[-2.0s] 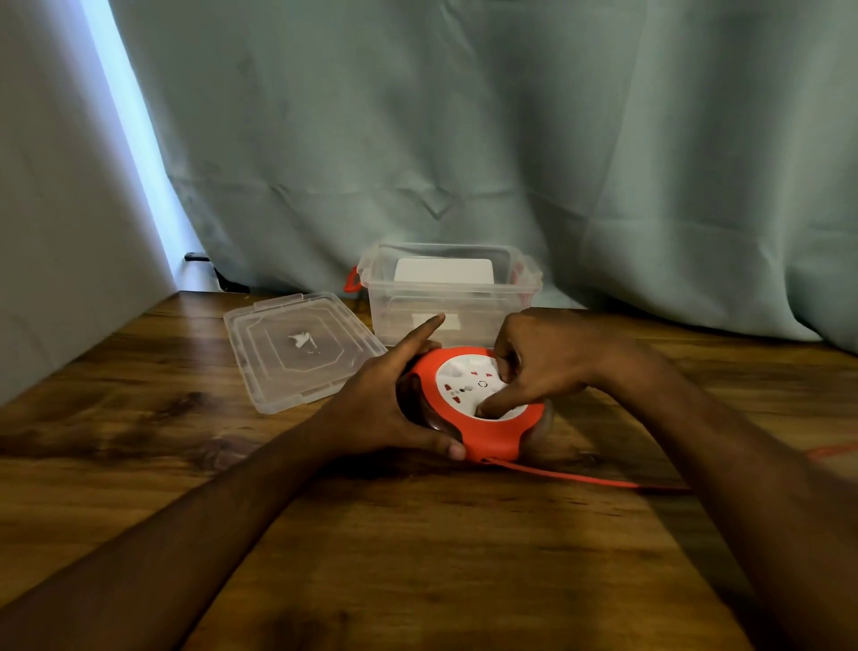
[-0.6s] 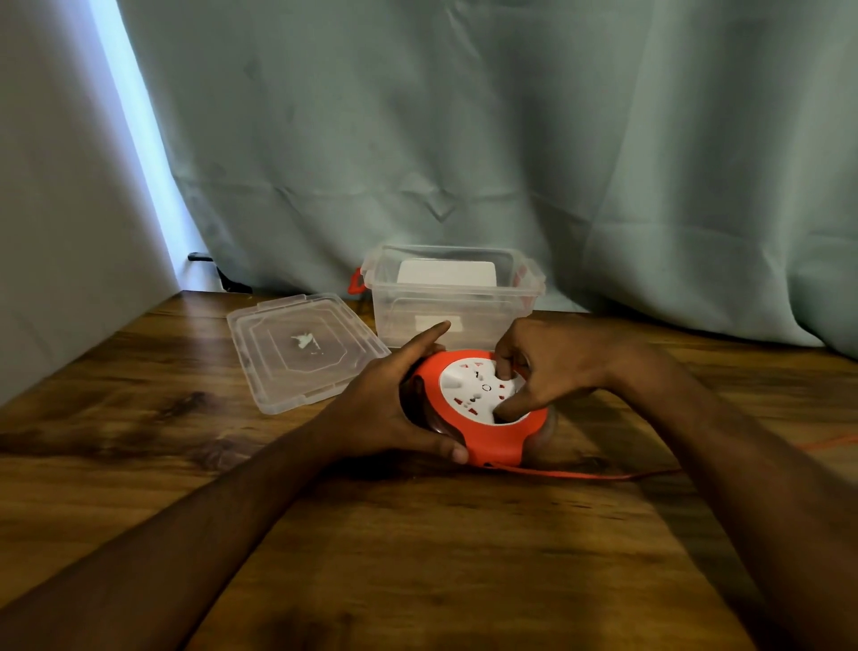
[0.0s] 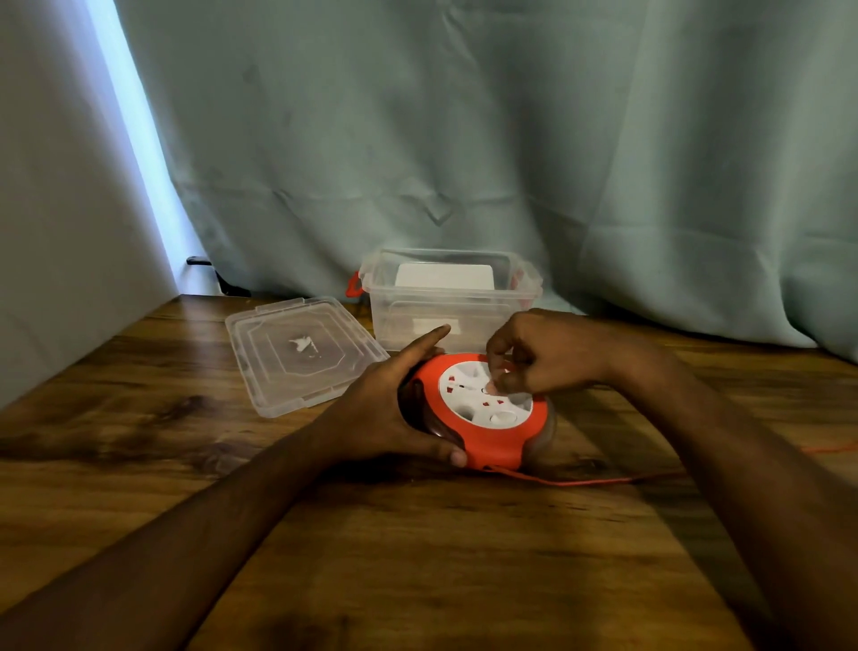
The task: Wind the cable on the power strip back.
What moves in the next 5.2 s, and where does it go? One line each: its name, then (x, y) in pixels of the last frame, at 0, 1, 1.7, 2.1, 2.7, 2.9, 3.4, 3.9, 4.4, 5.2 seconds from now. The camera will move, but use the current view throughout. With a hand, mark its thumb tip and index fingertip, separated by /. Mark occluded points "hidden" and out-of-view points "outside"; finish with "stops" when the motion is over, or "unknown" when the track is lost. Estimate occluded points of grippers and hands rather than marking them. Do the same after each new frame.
round orange and white power strip reel: (483, 407) (490, 421) (473, 414) (474, 418) (472, 420) (471, 424) stops
left hand: (465, 456)/(451, 325) (462, 467)/(454, 331) (425, 352)/(443, 358) (425, 355)/(441, 369) (419, 356)/(441, 370) (416, 355)/(433, 357) stops
right hand: (486, 384)/(492, 384) (510, 417)/(480, 379) (487, 416)/(471, 378) (466, 422)/(505, 404) (499, 410)/(454, 377) (494, 420)/(456, 383) (447, 415)/(494, 405) (496, 406)/(455, 370) (477, 428)/(459, 382) (491, 412)/(453, 378)

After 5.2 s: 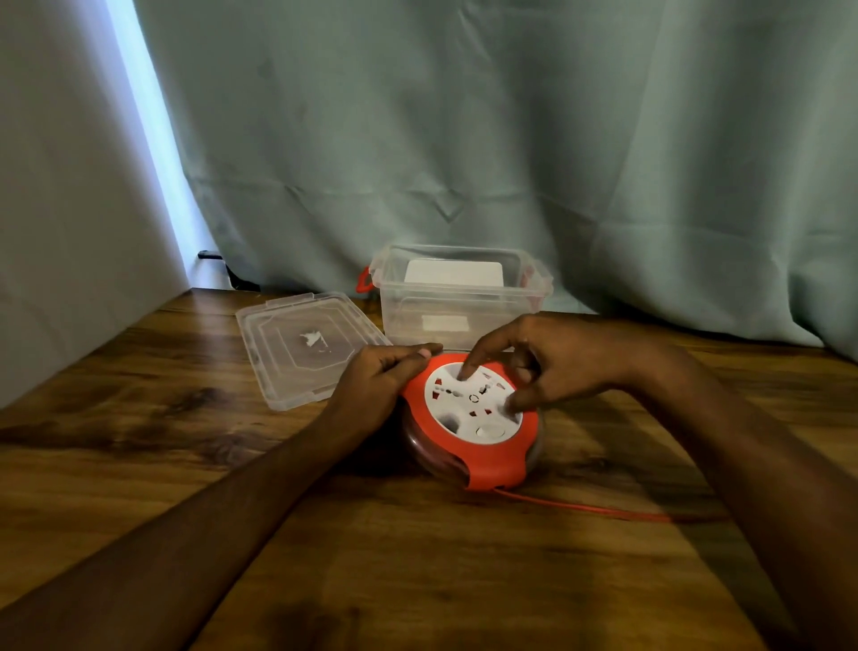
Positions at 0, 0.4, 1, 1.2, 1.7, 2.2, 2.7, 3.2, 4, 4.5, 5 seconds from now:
right hand: (499, 406)/(461, 372) (490, 422)/(461, 376) (455, 421)/(502, 398) (453, 407)/(482, 410) (497, 409)/(457, 372) (488, 416)/(458, 368) (473, 426)/(500, 395) (491, 393)/(474, 374) (484, 425)/(473, 379) (456, 426)/(513, 409) (505, 406)/(448, 380)

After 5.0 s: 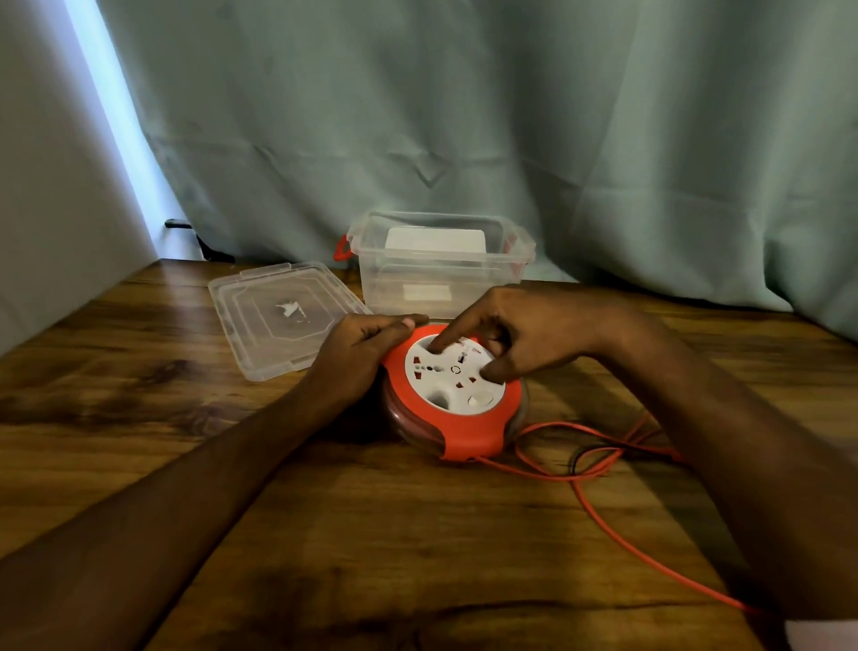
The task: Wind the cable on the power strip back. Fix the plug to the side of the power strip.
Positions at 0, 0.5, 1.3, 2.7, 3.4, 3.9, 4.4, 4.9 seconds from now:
round orange and white power strip reel: (454, 389) (451, 386) (453, 384) (448, 381) (430, 360) (437, 362) stops
orange cable with two-pin plug: (587, 472) (587, 472) (587, 472) (587, 472) (546, 412) (561, 406) (555, 436) (537, 410)
left hand: (402, 317)/(421, 317) (401, 315)/(421, 315) (398, 314)/(418, 314) (396, 311)/(415, 313) (376, 303)/(386, 306) stops
right hand: (485, 370)/(428, 346) (469, 388)/(451, 346) (479, 369)/(446, 347) (450, 360)/(493, 377) (531, 390)/(532, 395) (576, 316)/(598, 295) (547, 442)/(516, 407) (524, 369)/(520, 349)

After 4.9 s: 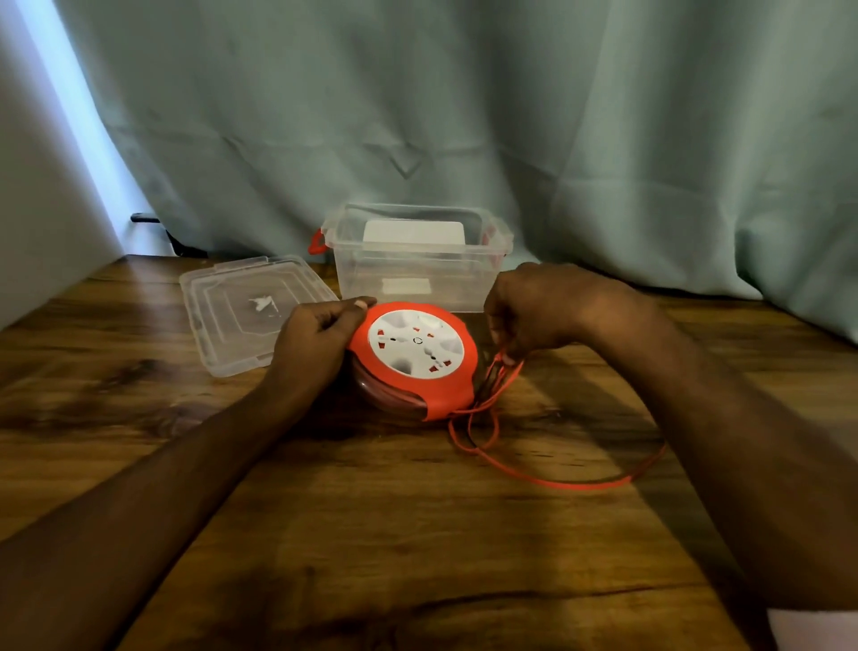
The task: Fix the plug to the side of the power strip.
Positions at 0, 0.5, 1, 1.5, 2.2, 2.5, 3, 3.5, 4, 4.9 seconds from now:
round orange and white power strip reel: (416, 358) (400, 320) (397, 320) (397, 323) (401, 328) (401, 330) (406, 339) (408, 346) (412, 350) (420, 368)
orange cable with two-pin plug: (509, 403) (511, 393) (502, 378) (485, 479) (515, 367) (524, 370) (595, 401) (574, 404) (591, 402) (563, 413)
left hand: (358, 300)/(370, 298) (327, 282)/(339, 267) (320, 280)/(327, 266) (322, 281)/(329, 267) (324, 282)/(333, 270) (327, 285)/(334, 272) (338, 287)/(346, 275) (344, 291)/(356, 278) (350, 290)/(363, 278) (365, 302)/(387, 299)
right hand: (503, 361)/(499, 341) (520, 417)/(491, 388) (555, 366)/(558, 332) (445, 451)/(437, 435) (388, 476)/(404, 406) (459, 456)/(443, 404) (628, 443)/(628, 410) (491, 418)/(482, 390) (589, 372)/(604, 363) (453, 361)/(403, 326)

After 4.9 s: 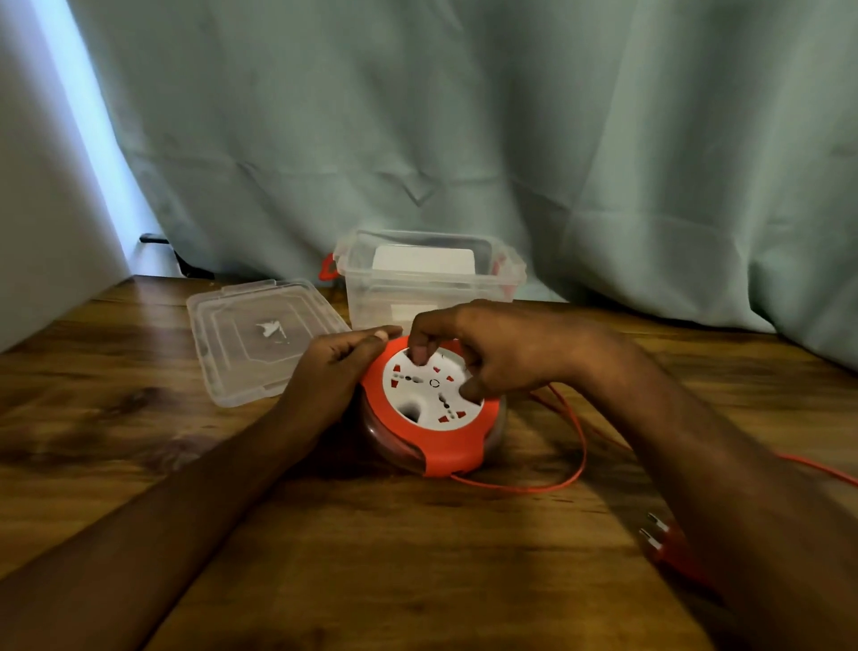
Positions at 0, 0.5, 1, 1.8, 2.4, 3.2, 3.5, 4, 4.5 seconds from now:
round orange and white power strip reel: (433, 401) (432, 402) (431, 400) (434, 401) (433, 407) (436, 408) (435, 411) (439, 421) (437, 421)
left hand: (377, 331)/(399, 329) (376, 328)/(399, 325) (373, 328)/(394, 325) (375, 330)/(399, 329) (378, 331)/(401, 331) (380, 334)/(403, 343) (381, 334)/(405, 333) (389, 340)/(413, 343) (388, 340)/(413, 346)
right hand: (468, 395)/(417, 358) (439, 416)/(440, 357) (403, 403)/(454, 385) (455, 406)/(410, 329) (421, 426)/(434, 366) (464, 401)/(419, 358) (459, 414)/(421, 332) (462, 429)/(439, 342) (415, 430)/(452, 395)

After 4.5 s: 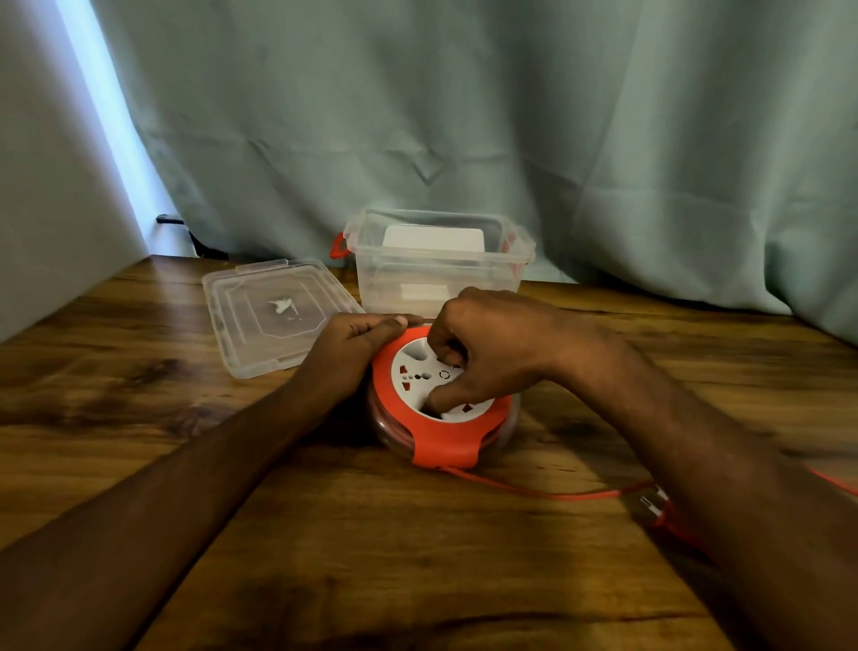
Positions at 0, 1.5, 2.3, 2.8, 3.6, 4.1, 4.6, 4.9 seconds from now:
left hand: (397, 316)/(421, 321) (397, 316)/(423, 323) (402, 319)/(420, 339) (394, 315)/(416, 317) (397, 319)/(419, 327) stops
right hand: (423, 401)/(459, 367) (416, 399)/(454, 378) (471, 402)/(443, 341) (420, 397)/(461, 367) (471, 392)/(440, 319) (430, 407)/(417, 329) (455, 384)/(426, 343) (463, 400)/(426, 321)

